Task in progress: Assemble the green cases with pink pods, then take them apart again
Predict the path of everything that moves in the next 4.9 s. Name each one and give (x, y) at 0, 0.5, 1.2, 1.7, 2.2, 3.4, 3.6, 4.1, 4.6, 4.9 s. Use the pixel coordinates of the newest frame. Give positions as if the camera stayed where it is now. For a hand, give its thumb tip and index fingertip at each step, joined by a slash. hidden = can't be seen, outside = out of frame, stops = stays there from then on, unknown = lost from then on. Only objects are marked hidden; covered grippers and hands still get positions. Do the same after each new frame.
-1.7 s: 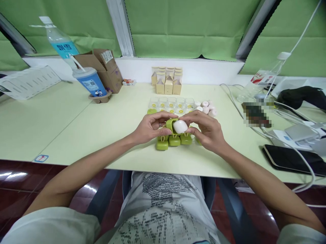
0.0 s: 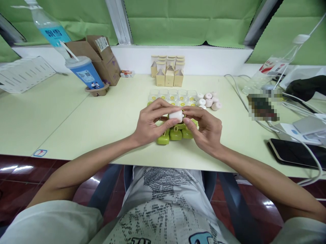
green case with loop: (176, 121) (181, 119) (182, 114) (148, 113) (150, 115) (151, 115) (151, 116) (151, 113) stops
left hand: (180, 123)/(184, 110) (183, 127)/(184, 112) (180, 129)/(185, 103) (151, 118)/(151, 107) (151, 119)/(152, 111) (153, 120)/(151, 112) (152, 120)/(151, 114) (151, 118)/(150, 109) (158, 139)/(165, 133) (154, 141)/(172, 148)
right hand: (184, 121)/(182, 115) (184, 123)/(184, 117) (180, 124)/(192, 95) (191, 111)/(189, 101) (192, 113)/(187, 109) (230, 90)/(224, 90) (231, 91)/(224, 90) (225, 94)/(219, 93) (200, 112)/(198, 106) (203, 112)/(198, 108)

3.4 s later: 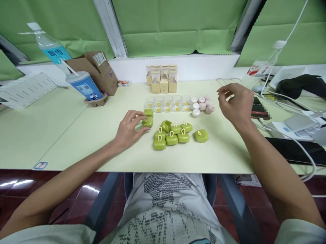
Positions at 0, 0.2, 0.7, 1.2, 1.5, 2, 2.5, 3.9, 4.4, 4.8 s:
green case with loop: (159, 145) (159, 145) (159, 145) (159, 145) (159, 143) (167, 117) (166, 120) (167, 123) (167, 122) (171, 125)
pale pink pod: (196, 113) (196, 113) (196, 113) (195, 112) (195, 113) (188, 106) (173, 116) (172, 124) (173, 124) (167, 124)
left hand: (149, 126)/(147, 119) (148, 127)/(148, 121) (148, 124)/(146, 116) (154, 145)/(160, 139) (150, 147)/(168, 152) (171, 130)/(170, 111) (175, 132)/(170, 111) (174, 138)/(169, 116) (173, 140)/(165, 115) (175, 133)/(174, 116)
right hand: (219, 94)/(214, 94) (220, 95)/(214, 94) (216, 98)/(210, 97) (195, 116)/(192, 110) (197, 116)/(192, 112) (191, 107)/(190, 98) (176, 123)/(178, 111) (171, 129)/(170, 118) (172, 127)/(167, 112) (174, 126)/(173, 120)

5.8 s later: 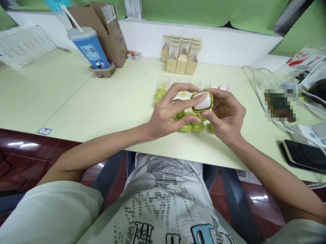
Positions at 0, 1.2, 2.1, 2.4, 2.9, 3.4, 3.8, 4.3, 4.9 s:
green case with loop: (203, 102) (202, 103) (175, 92) (172, 93) stops
green case with loop: (171, 122) (171, 122) (171, 122) (171, 122) (171, 122) (171, 123) (171, 122) (167, 127) (167, 128)
pale pink pod: (202, 101) (191, 104) hidden hidden hidden hidden hidden hidden hidden
pale pink pod: (215, 94) (215, 94) (215, 94) (215, 94) (215, 94) (215, 94) (215, 95) (239, 73) (217, 97)
left hand: (198, 125)/(208, 102) (193, 113)/(200, 93) (162, 90)/(157, 90) (161, 90)/(157, 90) (160, 88)/(157, 90) (174, 125)/(175, 120) (169, 126)/(177, 122) (164, 134)/(179, 125) (165, 136)/(175, 126)
right hand: (201, 120)/(205, 92) (194, 116)/(198, 94) (174, 99)/(171, 89) (169, 99)/(169, 90) (168, 96)/(168, 86) (228, 88)/(227, 87) (215, 98)/(214, 92) (230, 78)/(231, 71) (211, 100)/(209, 99)

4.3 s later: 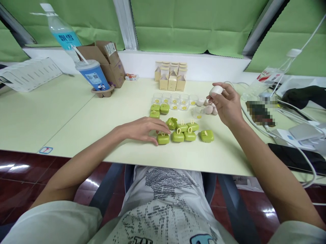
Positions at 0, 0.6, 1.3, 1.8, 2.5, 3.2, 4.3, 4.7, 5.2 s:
green case with loop: (163, 139) (163, 139) (163, 138) (164, 116) (167, 120) (166, 119) (177, 121) (177, 118) (178, 101)
pale pink pod: (216, 91) (205, 110) (203, 110) (210, 100) (176, 118) (173, 117) (170, 122) (168, 118) (171, 103)
small clear box with yellow sticker: (197, 115) (195, 110) stops
left hand: (160, 146)/(173, 136) (161, 147)/(169, 137) (162, 147)/(169, 136) (168, 128)/(163, 109) (175, 135)/(168, 113) (176, 137)/(164, 115) (177, 129)/(181, 117) (175, 131)/(175, 109) (158, 107)/(155, 103)
right hand: (211, 95)/(211, 89) (200, 112)/(199, 111) (196, 110)/(195, 105) (197, 100)/(201, 99) (179, 124)/(178, 115) (175, 125)/(174, 113) (180, 127)/(177, 119) (173, 133)/(176, 111) (177, 110)/(178, 97)

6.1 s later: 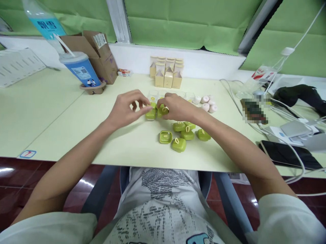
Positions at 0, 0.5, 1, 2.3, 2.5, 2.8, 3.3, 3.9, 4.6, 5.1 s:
green case with loop: (165, 137) (165, 137) (165, 137) (162, 122) (166, 124) (166, 125) (167, 125) (167, 128) (170, 121) (172, 122)
pink pod: (205, 107) (205, 107) (205, 107) (183, 115) (182, 114) (172, 122) (173, 123) (172, 125) (170, 117) (168, 120)
left hand: (153, 112)/(149, 108) (146, 108)/(146, 103) (143, 105)/(145, 100) (169, 128)/(168, 121) (173, 135)/(172, 121) (175, 134)/(169, 117) (174, 136)/(166, 119) (173, 141)/(165, 121) (172, 136)/(166, 112) (176, 135)/(168, 116)
right hand: (165, 116)/(158, 110) (163, 118)/(156, 111) (162, 109)/(159, 100) (181, 123)/(181, 109) (181, 123)/(183, 110) (174, 128)/(170, 121) (172, 129)/(168, 118) (172, 129)/(169, 126) (172, 127)/(168, 114) (175, 124)/(170, 117)

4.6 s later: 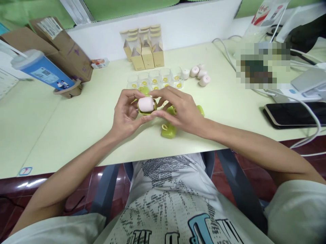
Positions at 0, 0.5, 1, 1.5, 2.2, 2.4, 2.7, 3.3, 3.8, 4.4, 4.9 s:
green case with loop: (147, 108) (145, 109) (139, 111) (136, 112) (157, 83) (160, 76) (154, 89) (151, 90) (148, 90) stops
green case with loop: (169, 131) (169, 131) (169, 131) (169, 131) (169, 131) (169, 131) (169, 131) (169, 131) (169, 131) (148, 109) (142, 105)
pink pod: (146, 104) (143, 108) (144, 108) (144, 110) (154, 86) (158, 80) hidden hidden hidden hidden hidden
pink pod: (194, 71) (194, 71) (194, 71) (194, 71) (194, 71) (194, 71) (194, 71) (194, 71) (192, 69) (188, 66) (154, 95)
left hand: (155, 124)/(142, 98) (157, 122)/(145, 102) (158, 116)/(149, 102) (153, 121)/(146, 99) (153, 117)/(144, 86) (135, 101)/(124, 82) (123, 93)/(119, 88) (127, 96)/(125, 92) (148, 117)/(149, 110) (154, 121)/(151, 101) (153, 118)/(141, 95)
right hand: (150, 115)/(145, 99) (152, 110)/(146, 103) (155, 109)/(149, 103) (158, 110)/(151, 102) (160, 95)/(161, 75) (162, 90)/(161, 71) (159, 94)/(152, 85) (155, 95)/(149, 86) (180, 73)/(183, 74) (184, 62)/(181, 58) (155, 106)/(153, 88)

